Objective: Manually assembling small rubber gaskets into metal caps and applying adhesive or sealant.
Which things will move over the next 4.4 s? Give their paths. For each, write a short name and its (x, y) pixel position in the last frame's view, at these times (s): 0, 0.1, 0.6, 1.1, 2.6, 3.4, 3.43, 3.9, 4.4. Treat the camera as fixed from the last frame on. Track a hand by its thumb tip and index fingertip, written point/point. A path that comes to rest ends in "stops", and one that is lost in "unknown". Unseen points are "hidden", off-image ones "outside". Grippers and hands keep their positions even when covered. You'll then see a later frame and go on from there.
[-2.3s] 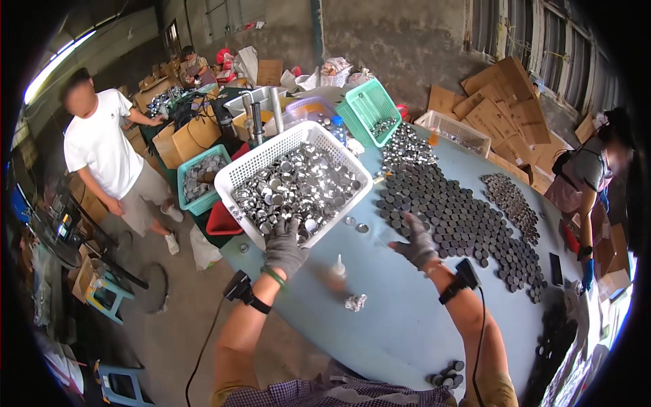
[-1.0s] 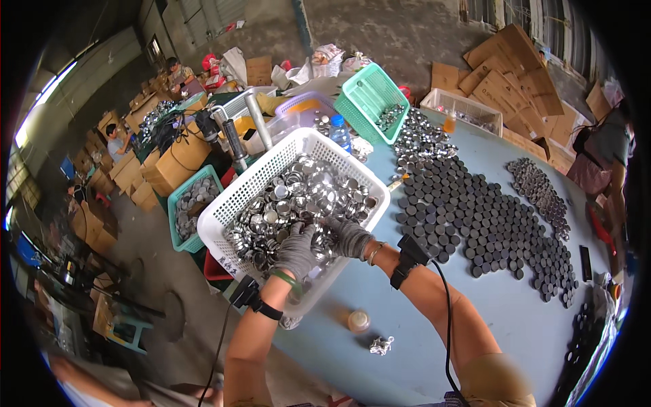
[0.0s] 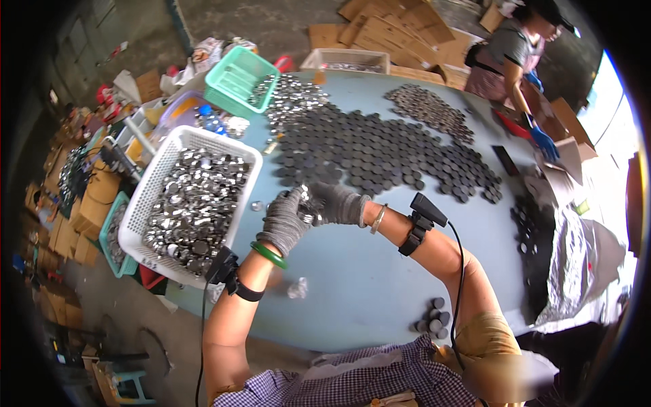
handful of silver metal caps: (309, 207) (345, 220) (403, 251) (416, 252) (426, 246) stops
round silver metal cap: hidden hidden hidden hidden (443, 234) (458, 230) stops
left hand: (309, 215)/(302, 191) (344, 228)/(337, 206) (379, 252)/(380, 232) (372, 253)/(365, 237) (372, 254)/(364, 239) (391, 238)/(385, 226) (391, 238)/(386, 226) (385, 232)/(381, 226) (367, 222)/(363, 212)
right hand: (312, 222)/(304, 197) (342, 235)/(335, 211) (423, 252)/(419, 240) (443, 252)/(439, 240) (444, 245)/(448, 229) (456, 238)/(461, 221) (455, 238)/(461, 221) (459, 232)/(464, 220) (457, 251)/(459, 235)

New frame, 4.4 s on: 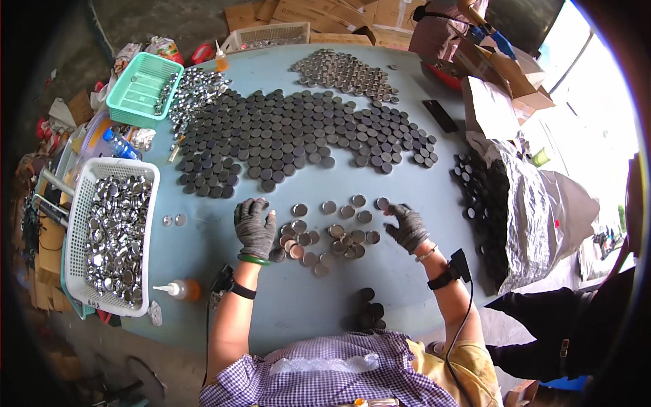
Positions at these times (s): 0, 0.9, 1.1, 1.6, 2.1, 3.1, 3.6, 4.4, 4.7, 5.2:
left hand: (272, 214)/(266, 204) (305, 235)/(301, 222) (306, 231)/(301, 218) (301, 218)/(294, 207) (293, 242)/(288, 231) (312, 238)/(310, 224) (275, 216)/(264, 200) (321, 247)/(317, 230) (329, 248)/(325, 231) (309, 233)/(305, 218)
right hand: (384, 227)/(384, 209) (339, 247)/(337, 223) (344, 248)/(342, 223) (337, 233)/(333, 209) (339, 259)/(339, 237) (331, 227)/(326, 208) (344, 251)/(338, 232) (348, 240)/(346, 218) (363, 245)/(362, 223) (379, 252)/(378, 234)

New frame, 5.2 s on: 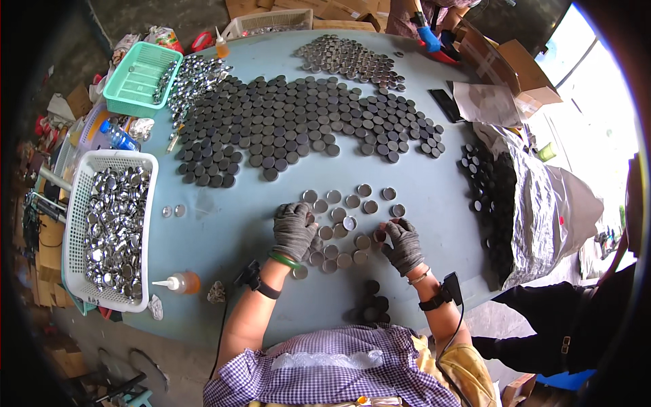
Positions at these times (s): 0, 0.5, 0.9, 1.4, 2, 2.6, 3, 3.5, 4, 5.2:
left hand: (312, 224)/(308, 208) (315, 231)/(313, 217) (319, 243)/(324, 235) (295, 256)/(295, 244) (308, 250)/(308, 240) (284, 263)/(280, 248) (299, 249)/(296, 235) (290, 244)/(290, 234) (289, 245)/(283, 233) (291, 248)/(288, 238)
right hand: (384, 244)/(384, 225) (375, 224)/(369, 209) (377, 231)/(372, 213) (368, 250)/(369, 226) (339, 250)/(338, 219) (363, 243)/(366, 220) (377, 251)/(373, 232) (349, 254)/(347, 232) (346, 248)/(345, 228) (358, 245)/(352, 229)

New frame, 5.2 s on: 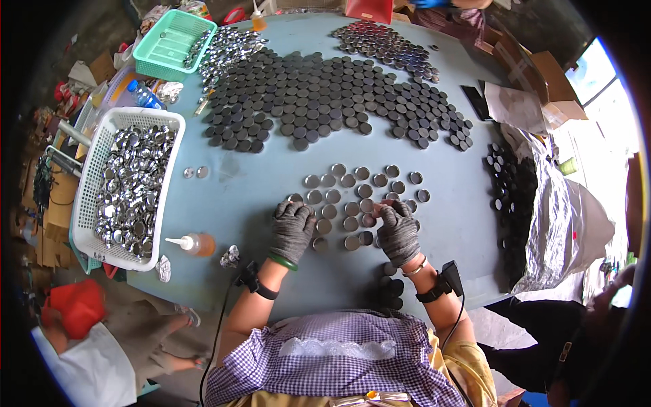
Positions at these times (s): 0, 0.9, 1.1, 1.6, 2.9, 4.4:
left hand: (312, 220)/(311, 210) (324, 258)/(322, 248) (325, 263)/(325, 256) (302, 231)/(301, 225) (312, 186)/(305, 166) (343, 245)/(324, 202)
right hand: (380, 224)/(377, 207) (408, 238)/(403, 218) (405, 253)/(397, 234) (362, 248)/(347, 236) (422, 191)/(436, 175) (369, 243)/(384, 202)

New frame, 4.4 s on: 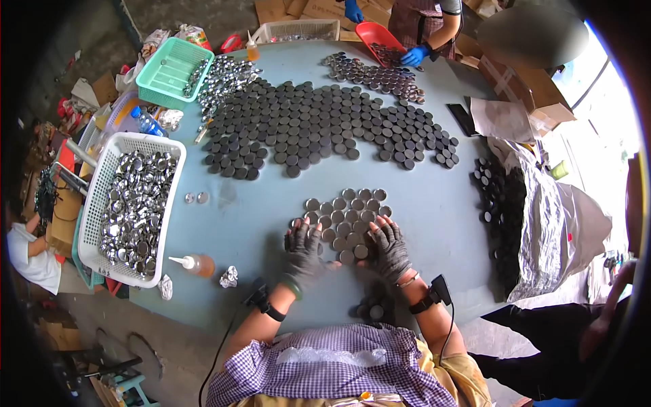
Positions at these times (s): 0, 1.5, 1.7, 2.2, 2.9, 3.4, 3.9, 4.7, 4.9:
squeeze bottle of amber glue: (198, 266) (206, 252) (204, 250) (312, 273) (366, 279) (386, 269) (383, 245) (389, 242) (415, 214)
left hand: (336, 265)/(317, 224) (224, 246)/(196, 248) (220, 245)/(198, 246) (332, 281)/(309, 250) (377, 291)/(367, 259) (390, 283)/(383, 252) (383, 263)/(374, 234) (373, 260)/(365, 236) (365, 241)/(363, 220)
right hand: (361, 262)/(373, 223) (416, 233)/(416, 224) (424, 231)/(421, 221) (374, 257)/(349, 248) (395, 273)/(365, 256) (410, 267)/(385, 251) (407, 245)/(383, 231) (414, 238)/(388, 227) (430, 218)/(420, 203)

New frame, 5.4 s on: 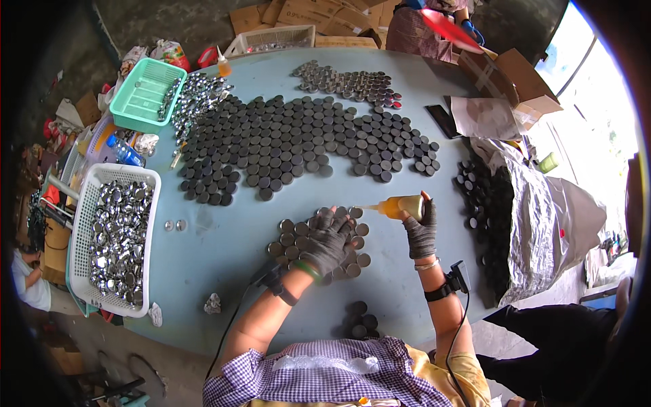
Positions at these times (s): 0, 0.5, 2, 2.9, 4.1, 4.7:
squeeze bottle of amber glue: (401, 208) (392, 208) (390, 213) (387, 217) (387, 216) (393, 215)
left hand: (352, 242)/(351, 220) (354, 242)/(353, 220) (360, 242)/(353, 220) (360, 241)/(354, 217) (360, 241)/(353, 220) (362, 256)/(356, 235)
right hand: (401, 213)/(418, 193) (387, 217)/(409, 191) (384, 223)/(402, 195) (382, 227)/(398, 199) (382, 227)/(399, 198) (386, 224)/(407, 197)

